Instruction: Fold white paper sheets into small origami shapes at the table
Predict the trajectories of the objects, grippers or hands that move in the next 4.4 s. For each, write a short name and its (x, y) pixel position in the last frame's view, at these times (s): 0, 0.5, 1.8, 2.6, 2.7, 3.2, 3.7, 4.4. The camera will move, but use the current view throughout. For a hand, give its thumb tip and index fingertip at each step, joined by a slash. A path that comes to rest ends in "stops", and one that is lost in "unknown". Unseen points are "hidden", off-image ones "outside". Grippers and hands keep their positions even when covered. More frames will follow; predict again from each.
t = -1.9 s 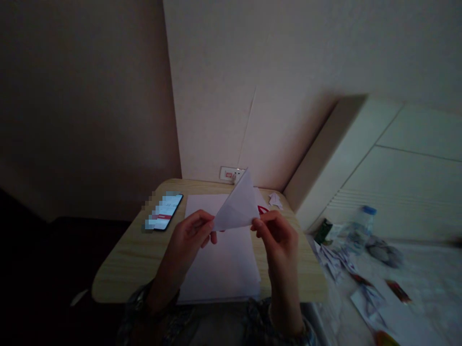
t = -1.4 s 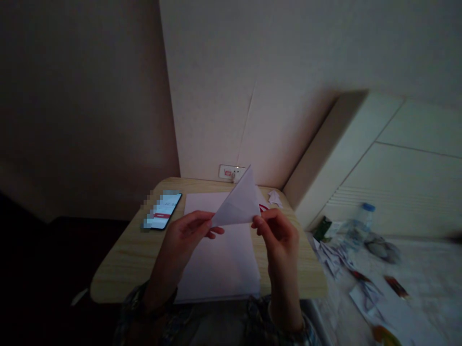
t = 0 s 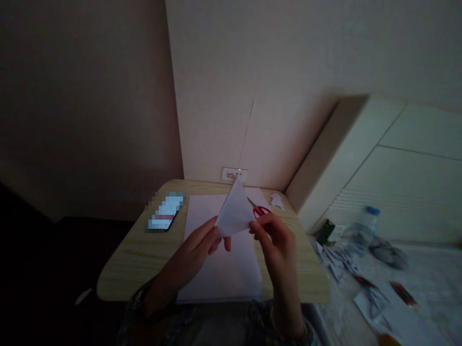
folded white origami paper: (235, 212) (230, 216) (231, 216) (241, 210) (241, 210) (237, 212) (253, 208) (232, 215)
left hand: (222, 226)/(226, 241) (217, 227)/(224, 240) (217, 227)/(226, 238) (214, 227)/(218, 241) (213, 227)/(221, 238) (218, 225)/(222, 240) (204, 221)/(217, 217) (213, 220)/(219, 210)
right hand: (251, 222)/(252, 232) (246, 223)/(248, 234) (248, 222)/(249, 231) (254, 220)/(256, 230) (255, 220)/(256, 231) (251, 220)/(252, 231) (265, 219)/(266, 230) (244, 227)/(247, 205)

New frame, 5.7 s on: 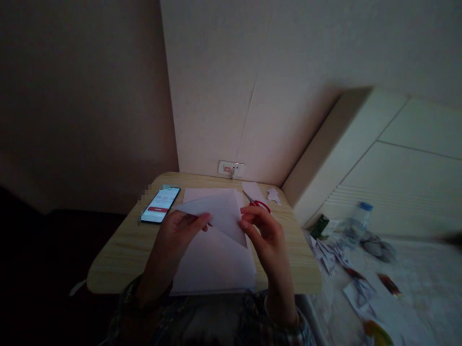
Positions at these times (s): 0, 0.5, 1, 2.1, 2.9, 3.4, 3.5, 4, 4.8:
folded white origami paper: (222, 214) (212, 203) (206, 204) (212, 208) (219, 219) (218, 214) (219, 217) (220, 220) (205, 218)
left hand: (211, 215)/(204, 226) (205, 208)/(200, 207) (214, 216)/(200, 186) (210, 212)/(206, 192) (217, 213)/(212, 210) (205, 215)/(207, 220) (207, 219)/(212, 225) (211, 218)/(216, 223) (197, 215)/(199, 220)
right hand: (240, 219)/(240, 214) (230, 235)/(228, 212) (231, 229)/(227, 215) (228, 226)/(227, 210) (236, 216)/(239, 226) (233, 215)/(242, 202) (231, 218)/(244, 197) (231, 220)/(227, 219) (258, 214)/(260, 212)

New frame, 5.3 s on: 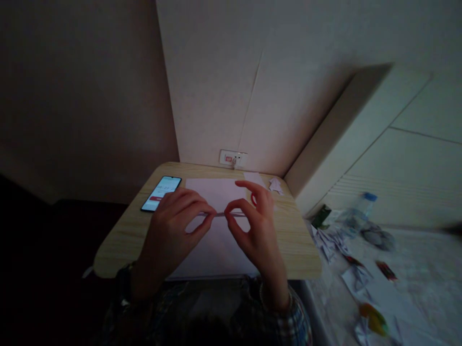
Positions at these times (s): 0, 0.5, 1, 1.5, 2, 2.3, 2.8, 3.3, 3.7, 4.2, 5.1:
folded white origami paper: (220, 214) (222, 215) (225, 219) (232, 218) (233, 214) (232, 213) (222, 215) (216, 214) (224, 197) (233, 195) (224, 207)
left hand: (207, 209)/(210, 214) (208, 208)/(212, 214) (216, 211)/(220, 215) (193, 204)/(195, 206) (203, 208)/(205, 203) (199, 204)/(203, 208) (208, 208)/(213, 212) (182, 198)/(185, 203) (205, 201)/(203, 191) (210, 207)/(209, 202) (200, 197)/(202, 194)
right hand: (235, 212)/(232, 210) (235, 213)/(231, 213) (233, 216)/(229, 217) (251, 215)/(248, 217) (262, 209)/(260, 212) (260, 206)/(258, 209) (230, 210)/(223, 211) (252, 207)/(249, 197) (238, 201)/(233, 208) (250, 197)/(240, 201) (232, 210)/(223, 212)

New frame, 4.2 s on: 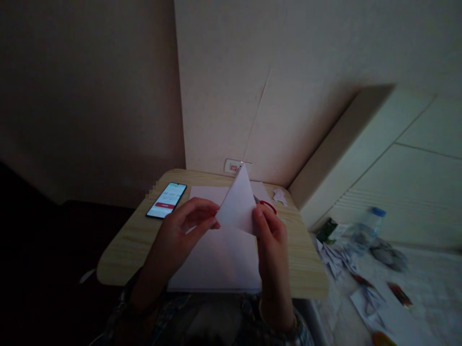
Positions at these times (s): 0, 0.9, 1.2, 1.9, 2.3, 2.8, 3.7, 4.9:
folded white origami paper: (239, 207) (230, 218) (228, 217) (229, 227) (229, 223) (213, 219) (219, 210) (229, 218)
left hand: (217, 218)/(216, 212) (207, 207)/(209, 205) (227, 226)/(227, 198) (208, 203)/(227, 206) (216, 210)/(221, 199) (212, 205)/(210, 205) (209, 202)/(203, 207) (214, 208)/(206, 208)
right hand: (256, 209)/(246, 212) (239, 222)/(230, 224) (241, 218)/(233, 218) (242, 223)/(235, 220) (249, 220)/(241, 212) (236, 226)/(246, 198) (251, 212)/(251, 208) (259, 210)/(256, 213)

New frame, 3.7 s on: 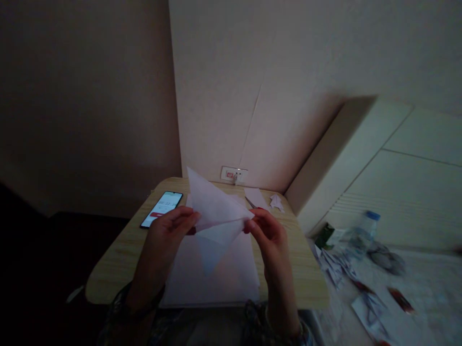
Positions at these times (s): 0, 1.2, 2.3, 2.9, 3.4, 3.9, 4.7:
folded white origami paper: (215, 220) (224, 228) (217, 225) (230, 215) (231, 214) (224, 227) (207, 239)
left hand: (205, 213)/(199, 217) (210, 218)/(202, 219) (201, 213)/(194, 209) (224, 243)/(224, 233) (216, 228)/(215, 221) (206, 218)/(202, 211) unknown
right hand: (246, 221)/(247, 217) (255, 219)/(252, 222) (239, 232)/(238, 211) (245, 227)/(254, 203) (248, 224)/(256, 200) (247, 227)/(256, 200) (249, 228)/(236, 231)

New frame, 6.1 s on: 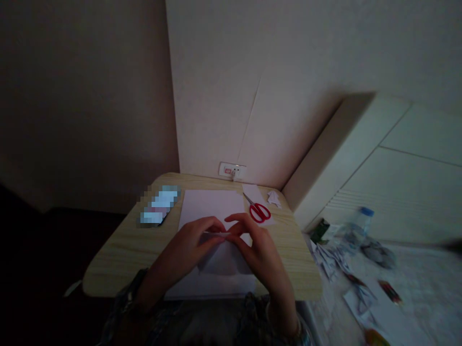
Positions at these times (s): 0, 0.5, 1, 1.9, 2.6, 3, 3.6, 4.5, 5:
folded white origami paper: (224, 252) (223, 246) (219, 252) (216, 227) (213, 231) (228, 229) (219, 239) (227, 249) (225, 234)
left hand: (225, 236)/(227, 236) (218, 230)/(220, 233) (216, 226)/(216, 231) (205, 203)/(202, 207) (199, 205)/(202, 207) (210, 215)/(207, 212) unknown
right hand: (228, 236)/(224, 222) (245, 226)/(245, 225) (247, 223)/(251, 213) (248, 215)/(247, 225) (245, 216)/(245, 224) (252, 212)/(250, 211) (253, 212)/(250, 211) (267, 214)/(262, 210) (261, 214)/(259, 202)

